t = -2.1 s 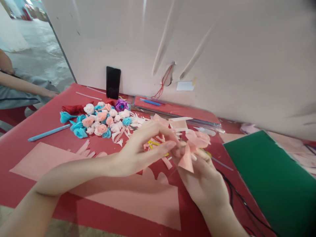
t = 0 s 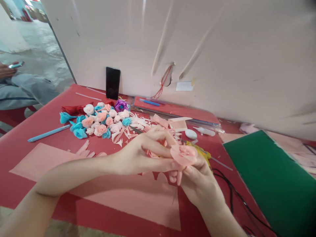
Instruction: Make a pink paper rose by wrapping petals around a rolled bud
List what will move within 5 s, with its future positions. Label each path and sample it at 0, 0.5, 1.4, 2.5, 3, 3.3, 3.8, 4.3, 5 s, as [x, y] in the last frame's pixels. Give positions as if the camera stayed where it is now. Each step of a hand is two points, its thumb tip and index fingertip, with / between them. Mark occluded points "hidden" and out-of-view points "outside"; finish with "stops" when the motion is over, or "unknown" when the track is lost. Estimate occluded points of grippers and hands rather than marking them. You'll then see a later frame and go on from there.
pink paper rose: [184, 155] [186, 159] [202, 167] [175, 191] [172, 196] [171, 197] [176, 199] [175, 197] [171, 194]
left hand: [182, 168]/[180, 184] [180, 167]/[178, 186] [178, 161]/[181, 168] [174, 180]/[173, 187] [177, 189]/[174, 193] [176, 189]/[173, 196] [186, 184]/[177, 190] [187, 182]/[180, 192] [177, 188]/[176, 203]

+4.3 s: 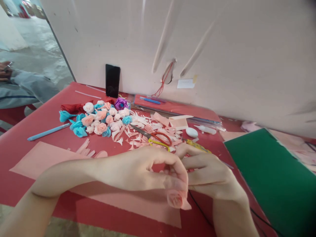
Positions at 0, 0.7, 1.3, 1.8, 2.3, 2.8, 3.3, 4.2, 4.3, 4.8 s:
pink paper rose: [176, 197] [172, 194] [180, 182] [185, 177] [189, 179] [203, 144] [203, 164] [205, 148] [203, 151] [209, 186]
left hand: [189, 182]/[182, 192] [179, 187]/[178, 202] [183, 162]/[188, 180] [183, 161]/[188, 172] [179, 153]/[189, 161] [179, 153]/[179, 150] [177, 170]/[185, 180] [179, 157]/[182, 155] [177, 153]/[182, 156] [173, 175]/[190, 190]
right hand: [186, 185]/[178, 189] [176, 184]/[170, 187] [180, 175]/[180, 184] [185, 171]/[176, 176] [188, 172]/[174, 172] [179, 146]/[181, 149] [187, 176]/[178, 169] [180, 148]/[181, 151] [177, 148]/[179, 150] [188, 176]/[177, 175]

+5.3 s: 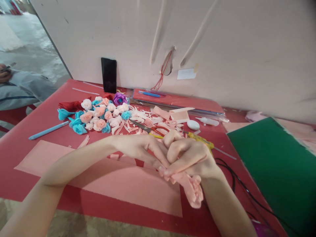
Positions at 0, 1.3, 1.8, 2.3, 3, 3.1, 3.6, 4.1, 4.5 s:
pink paper rose: [192, 190] [191, 178] [186, 178] [191, 174] [192, 140] [186, 142] [181, 145] [199, 136] [202, 135]
left hand: [171, 177]/[168, 190] [155, 156]/[155, 159] unknown
right hand: [182, 175]/[164, 177] [189, 164]/[173, 165] [183, 165]/[171, 169] [188, 163]/[173, 166] [175, 146]/[177, 154] [170, 152]/[172, 157] [168, 154]/[167, 159] [173, 143]/[165, 139] [180, 140]/[182, 141]

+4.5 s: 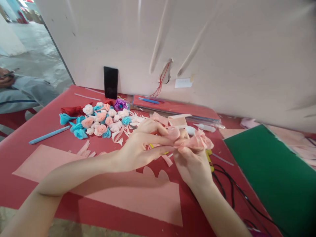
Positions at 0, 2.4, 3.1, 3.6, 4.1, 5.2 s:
pink paper rose: [198, 142] [204, 160] [195, 160] [185, 158] [188, 156] [180, 137]
left hand: [176, 148]/[177, 146] [169, 146]/[162, 147] [173, 146]/[182, 149] [171, 152]/[184, 158] [173, 149]/[195, 152] [170, 143]/[181, 142]
right hand: [178, 146]/[180, 147] [180, 158]/[180, 169] [176, 149]/[173, 157] [169, 149]/[173, 162] [172, 146]/[175, 157] [166, 141]/[164, 145]

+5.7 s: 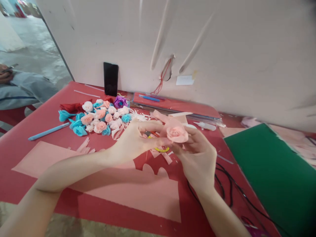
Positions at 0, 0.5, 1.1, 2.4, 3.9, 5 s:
pink paper rose: [177, 134] [178, 134] [179, 135] [183, 137] [174, 141] [164, 156]
left hand: [174, 140]/[175, 141] [173, 142]/[176, 141] [175, 140]/[173, 145] [174, 136]/[171, 137] [177, 153]/[162, 129] [167, 170]/[203, 158]
right hand: [165, 140]/[169, 129] [164, 140]/[165, 136] [163, 142]/[166, 145] [176, 145]/[178, 145] [167, 150]/[162, 158] [174, 169]/[171, 180]

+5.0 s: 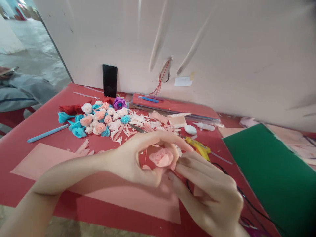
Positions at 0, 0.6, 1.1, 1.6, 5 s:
pink paper rose: [162, 157] [157, 159] [154, 155] [156, 150] [169, 142]
left hand: [165, 171]/[199, 158] [152, 164]/[184, 174] [153, 160]/[178, 162] [158, 159]/[178, 152] [164, 139]/[162, 149]
right hand: [171, 170]/[169, 181] [166, 165]/[162, 176] [165, 161]/[169, 180] [168, 156]/[161, 161] [165, 152]/[159, 159]

